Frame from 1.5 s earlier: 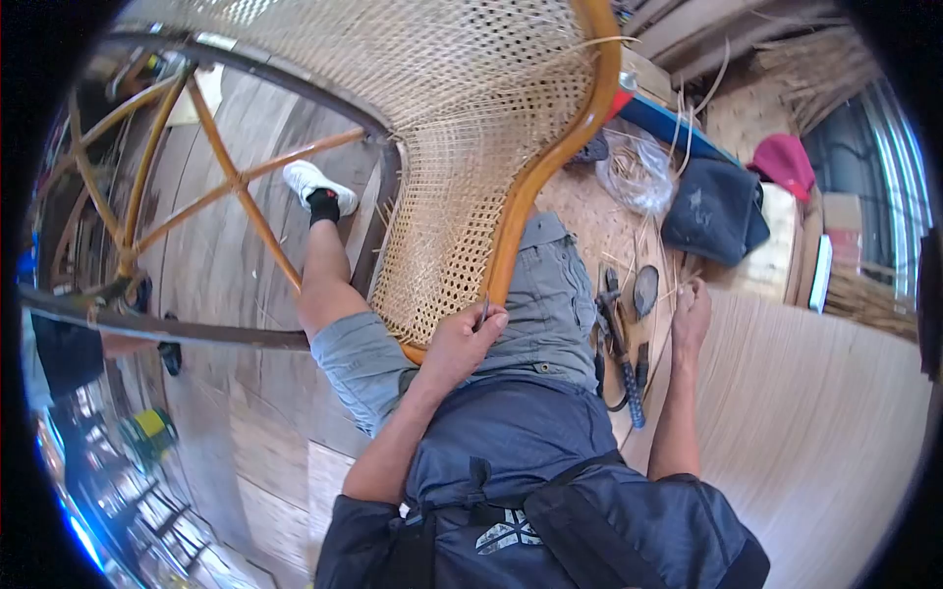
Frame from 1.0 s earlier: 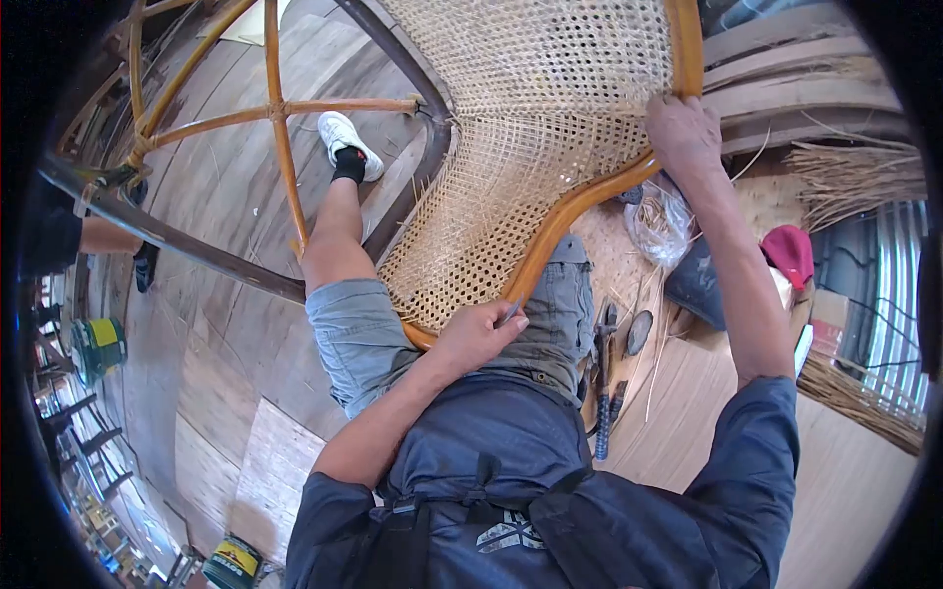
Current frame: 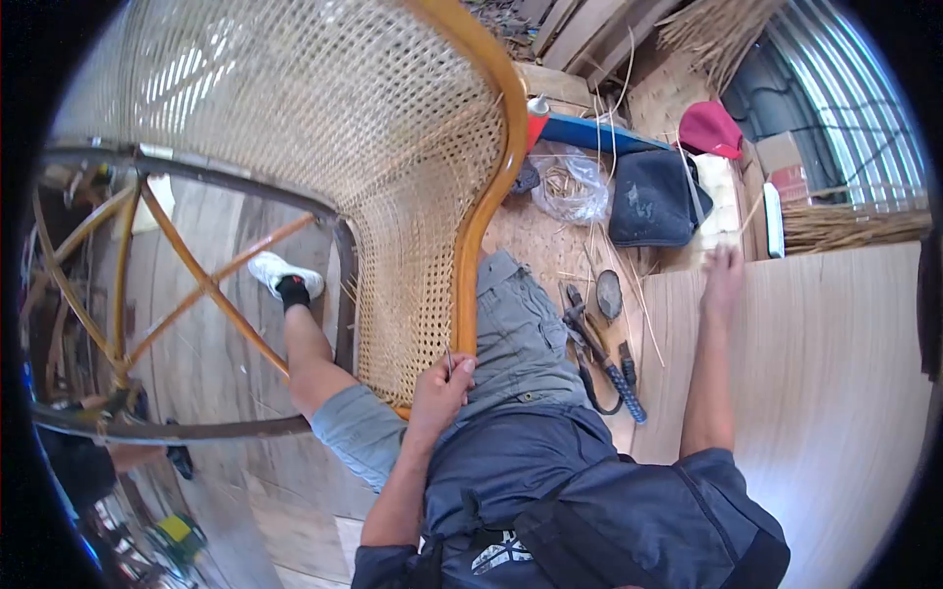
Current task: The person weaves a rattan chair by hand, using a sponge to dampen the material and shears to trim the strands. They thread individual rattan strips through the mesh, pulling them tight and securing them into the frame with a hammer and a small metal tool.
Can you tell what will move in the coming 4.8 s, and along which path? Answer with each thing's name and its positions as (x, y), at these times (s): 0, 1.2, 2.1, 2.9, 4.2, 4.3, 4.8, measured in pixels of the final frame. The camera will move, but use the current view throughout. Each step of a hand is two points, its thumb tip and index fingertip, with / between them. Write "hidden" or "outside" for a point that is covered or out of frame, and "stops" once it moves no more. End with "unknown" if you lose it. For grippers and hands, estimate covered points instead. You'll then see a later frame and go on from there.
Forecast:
small metal blade tool: (449, 364) (445, 359) (444, 357) (498, 344) (413, 427) (412, 431) (389, 457)
long rattan strip: hidden hidden (498, 94) (542, 268) (473, 320) (471, 325) (452, 344)
left hand: (467, 362)/(475, 365) (467, 356)/(473, 360) (469, 356)/(473, 362) (527, 345)/(533, 341) (430, 429)/(438, 419) (429, 435)/(438, 426) (407, 458)/(409, 454)
right hand: (723, 248)/(719, 247) (663, 330)/(651, 342) (504, 107)/(499, 117) (544, 259)/(542, 252) (536, 149)/(541, 149) (533, 150)/(539, 150) (525, 149)/(531, 148)

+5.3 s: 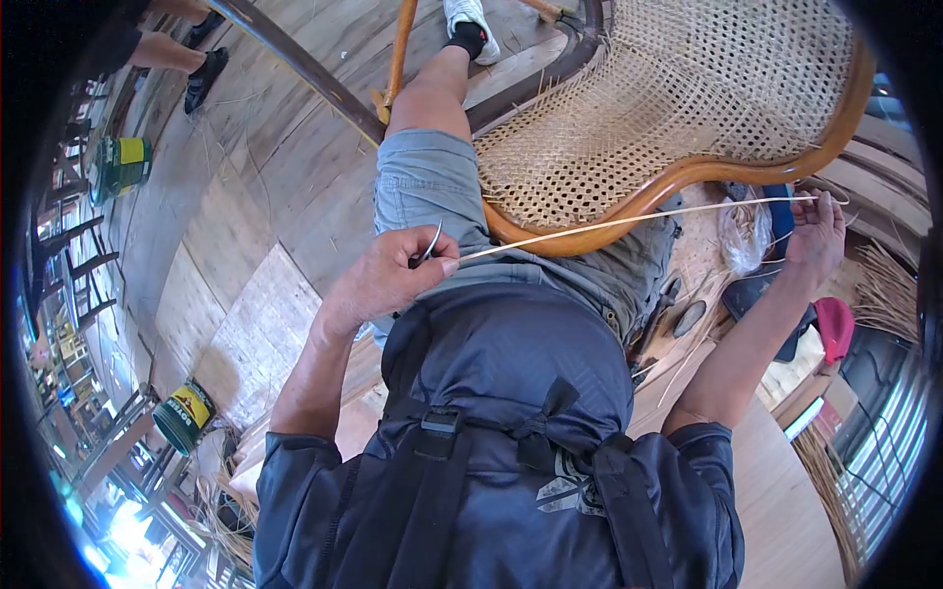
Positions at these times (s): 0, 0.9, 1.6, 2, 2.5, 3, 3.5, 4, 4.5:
small metal blade tool: (432, 244) (396, 254) (386, 248) (432, 226) (498, 198) (484, 201) (479, 208) (310, 206) (782, 303)
long rattan strip: (626, 219) (591, 218) (601, 209) (610, 180) (590, 205) (591, 204) (590, 205) (583, 168) (853, 261)
left hand: (450, 267)/(448, 267) (412, 272)/(414, 267) (397, 259)/(397, 258) (371, 192)/(378, 194) (510, 201)/(508, 202) (494, 198)/(487, 191) (483, 204)/(482, 193) (318, 167)/(323, 168) (767, 299)/(765, 293)
right hand: (823, 194)/(825, 195) (818, 182)/(819, 184) (819, 181)/(822, 182) (592, 184)/(593, 185) (582, 207)/(580, 207) (680, 195)/(676, 184) (688, 190)/(685, 184) (909, 272)/(907, 260) (910, 351)/(920, 335)

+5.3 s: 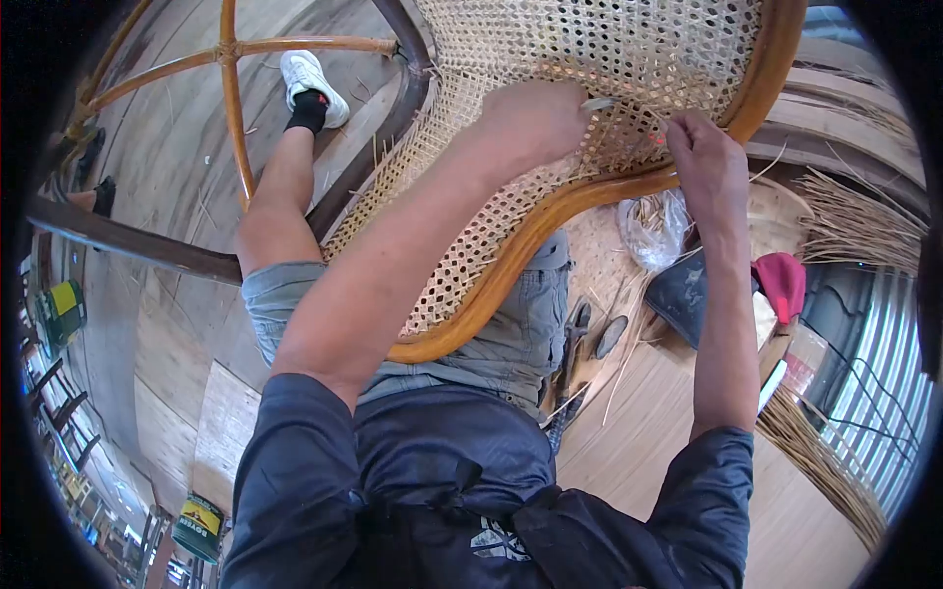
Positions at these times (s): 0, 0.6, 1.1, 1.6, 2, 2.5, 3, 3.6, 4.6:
small metal blade tool: (594, 105) hidden hidden hidden hidden hidden hidden (618, 115) (547, 129)
long rattan strip: (648, 110) (705, 126) (713, 129) (716, 131) (716, 130) (715, 131) (716, 129) (717, 129) (726, 117)
left hand: (579, 115)/(566, 109) (595, 108)/(593, 108) (605, 93)/(593, 88) (595, 91)/(587, 86) (586, 88)/(579, 84) (600, 92)/(592, 89) (580, 121)/(567, 115) (613, 144)/(603, 153) (541, 134)/(508, 149)
right hand: (669, 125)/(677, 126) (660, 125)/(669, 126) (660, 134)/(665, 130) (650, 126)/(659, 122) (644, 126)/(656, 120) (647, 125)/(655, 123) (646, 118)/(657, 118) (647, 113)/(660, 118) (603, 132)/(604, 119)

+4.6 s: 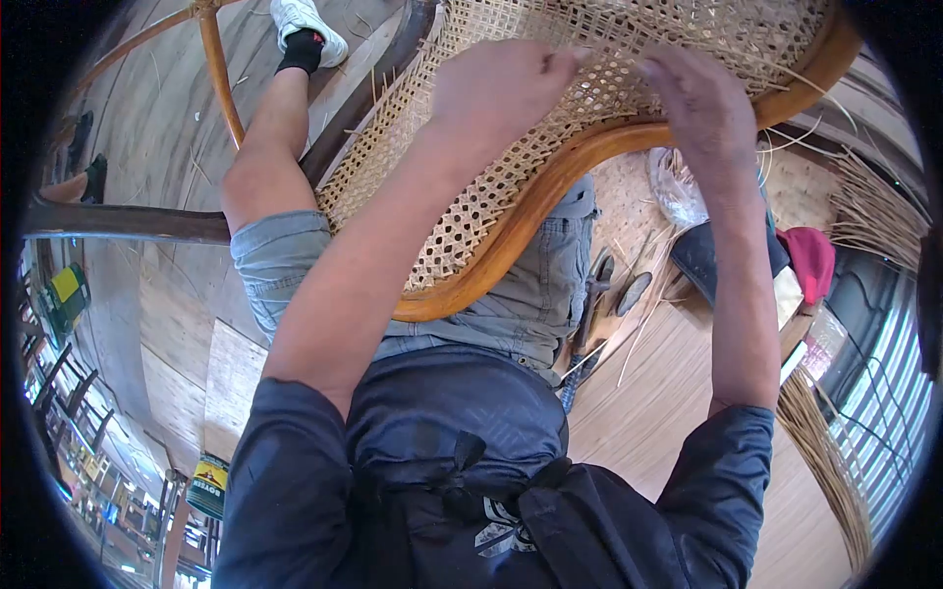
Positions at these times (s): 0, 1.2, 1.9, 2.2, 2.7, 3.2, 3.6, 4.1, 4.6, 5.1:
small metal blade tool: (579, 56) hidden hidden hidden hidden (562, 25) (656, 29) (641, 35) (657, 34) (605, 36)
left hand: (573, 61)/(530, 77) (625, 38)/(615, 32) (638, 38)/(630, 34) (623, 33)/(612, 29) (624, 31)/(604, 28) (566, 40)/(551, 35) (632, 40)/(623, 36) (629, 45)/(620, 19) (646, 44)/(633, 27) (591, 47)/(579, 44)
right hand: (650, 65)/(649, 51) (681, 57)/(692, 58) (683, 59)/(697, 61) (679, 59)/(696, 68) (667, 60)/(672, 43) (681, 60)/(667, 29) (693, 71)/(676, 39) (672, 70)/(679, 53) (689, 60)/(691, 62) (681, 54)/(685, 40)

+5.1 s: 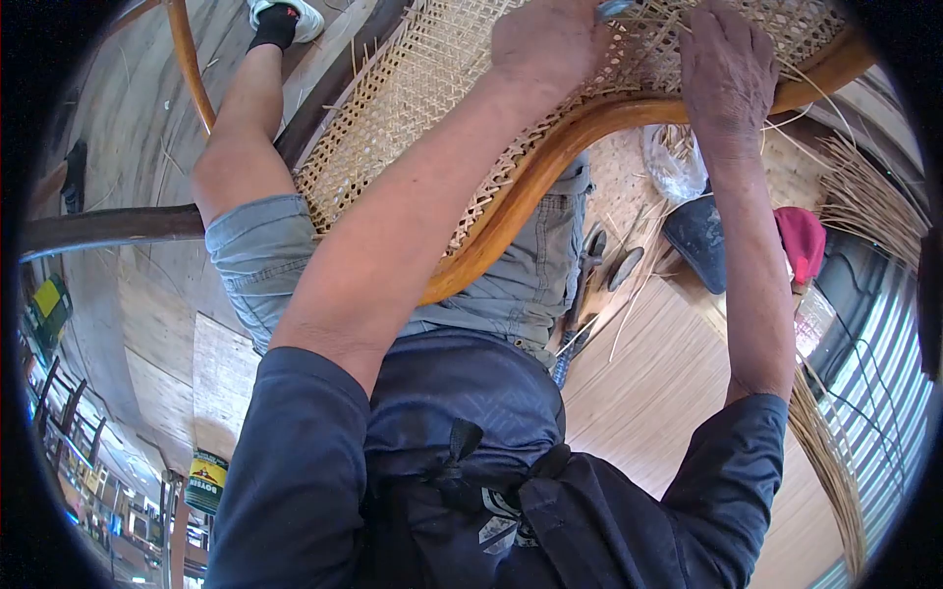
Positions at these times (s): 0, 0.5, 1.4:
small metal blade tool: (613, 7) (542, 43) (574, 24)
long rattan strip: (804, 78) (802, 63) (792, 55)
left hand: (598, 18)/(584, 14) (535, 61)/(517, 52) (578, 39)/(548, 47)
right hand: (696, 33)/(701, 20) (594, 51)/(594, 29) (618, 37)/(605, 16)

